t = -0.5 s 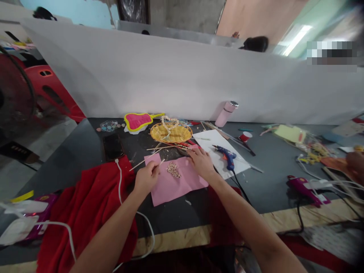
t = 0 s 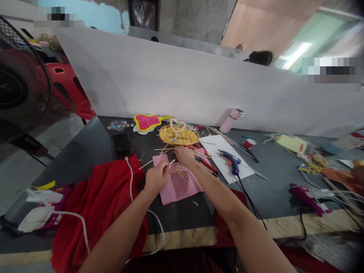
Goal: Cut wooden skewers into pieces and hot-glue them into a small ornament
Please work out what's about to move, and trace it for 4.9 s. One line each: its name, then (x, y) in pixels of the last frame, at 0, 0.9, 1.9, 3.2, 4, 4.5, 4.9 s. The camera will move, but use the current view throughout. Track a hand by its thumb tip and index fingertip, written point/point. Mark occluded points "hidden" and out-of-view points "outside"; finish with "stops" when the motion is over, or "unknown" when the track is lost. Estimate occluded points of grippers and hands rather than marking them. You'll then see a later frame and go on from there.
thin wooden skewer: (165, 168) (156, 179) (156, 180) (160, 179) (160, 174) (164, 175) (163, 177)
left hand: (168, 168)/(169, 168) (173, 178)/(170, 167) (172, 177)/(170, 168) (172, 176)/(177, 171) (168, 172)/(173, 167) (174, 174)/(179, 170) (171, 175)/(180, 169)
right hand: (176, 151)/(176, 152) (192, 169)/(188, 168) (188, 170)/(185, 169) (192, 169)/(186, 166) (189, 166)/(186, 166) (188, 168)/(185, 168) (191, 167)/(187, 168)

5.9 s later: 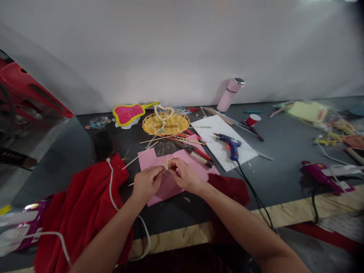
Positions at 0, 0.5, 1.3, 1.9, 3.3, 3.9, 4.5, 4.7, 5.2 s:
thin wooden skewer: (147, 177) (146, 178) (146, 178) (146, 178) (145, 176) (141, 174) (134, 174) stops
pruning shears: (192, 152) (192, 152) (192, 152) (192, 152) (193, 149) (195, 146) (169, 161) stops
left hand: (160, 172)/(165, 169) (161, 173)/(165, 171) (163, 174)/(167, 170) (163, 174)/(165, 171) (160, 171)/(161, 168) (154, 168)/(155, 164) (146, 165)/(149, 163) (147, 165)/(151, 165) (149, 166)/(153, 166)
right hand: (172, 171)/(168, 167) (171, 171)/(168, 167) (170, 172)/(166, 165) (170, 172)/(167, 164) (195, 158)/(198, 155) (192, 156)/(192, 152) (181, 172)/(171, 163) stops

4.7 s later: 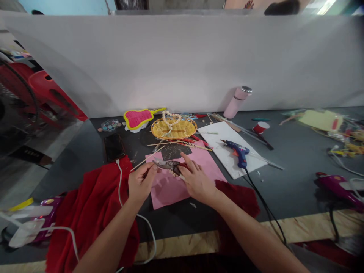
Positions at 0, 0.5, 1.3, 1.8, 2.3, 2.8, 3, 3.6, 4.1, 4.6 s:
thin wooden skewer: (144, 176) (145, 177) (149, 175) (151, 175) (152, 173) (152, 174) (152, 174) (152, 174) (153, 176) (152, 173)
pruning shears: (175, 167) (175, 167) (177, 167) (180, 166) stops
left hand: (156, 168)/(160, 168) (158, 169)/(162, 169) (160, 169)/(162, 165) (160, 169)/(161, 174) (160, 168)/(161, 169) (161, 169)/(161, 173) (162, 169)/(159, 173) (161, 169)/(161, 171) (161, 169)/(158, 175) (161, 168)/(161, 170)
right hand: (186, 177)/(177, 168) (187, 176)/(178, 167) (187, 174)/(180, 159) (188, 173)/(182, 156) stops

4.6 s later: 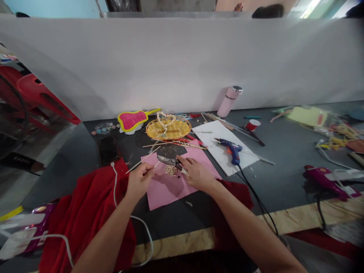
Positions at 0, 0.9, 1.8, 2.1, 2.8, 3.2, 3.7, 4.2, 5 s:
left hand: (156, 169)/(156, 171) (156, 174)/(152, 178) (157, 171)/(155, 177) (157, 171)/(152, 177) (157, 170)/(154, 177) (155, 169)/(153, 175) (157, 169)/(156, 175) stops

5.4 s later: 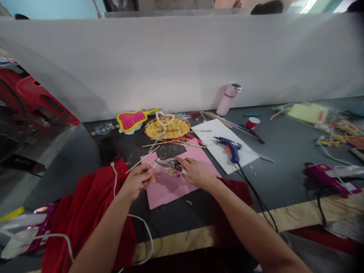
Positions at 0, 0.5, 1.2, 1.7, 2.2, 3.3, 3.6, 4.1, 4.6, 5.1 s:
thin wooden skewer: (148, 177) (150, 174) (149, 180) (151, 179) (149, 176) (150, 183) (151, 184) (148, 186) (150, 183) (149, 181)
right hand: (181, 172)/(176, 158) (184, 172)/(178, 164) (181, 172)/(178, 160) (184, 172)/(177, 157) (182, 171)/(176, 160) (183, 173)/(176, 162) (181, 175)/(174, 165) (182, 174)/(175, 160) (182, 172)/(177, 157) (188, 172)/(178, 157)

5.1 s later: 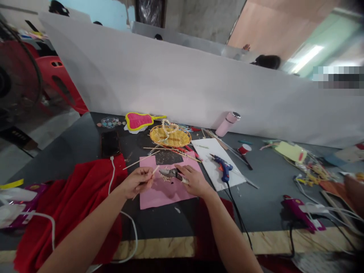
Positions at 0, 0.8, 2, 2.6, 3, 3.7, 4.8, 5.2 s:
thin wooden skewer: (148, 180) (142, 177) (140, 167) (140, 176) (141, 179) (139, 175) stops
pruning shears: (177, 174) (189, 160) (183, 166) stops
left hand: (154, 174)/(151, 179) (148, 168)/(152, 161) (158, 171)/(162, 165) (160, 176)/(160, 175) (160, 176)/(158, 177) (155, 172)/(156, 171) (156, 173)/(159, 171) (155, 173)/(159, 171)
right hand: (183, 181)/(176, 165) (182, 170)/(187, 158) (168, 172)/(165, 162) (166, 176)/(164, 174) (165, 179)/(163, 179) (174, 173)/(168, 171) (174, 175)/(169, 172) (176, 172)/(172, 172)

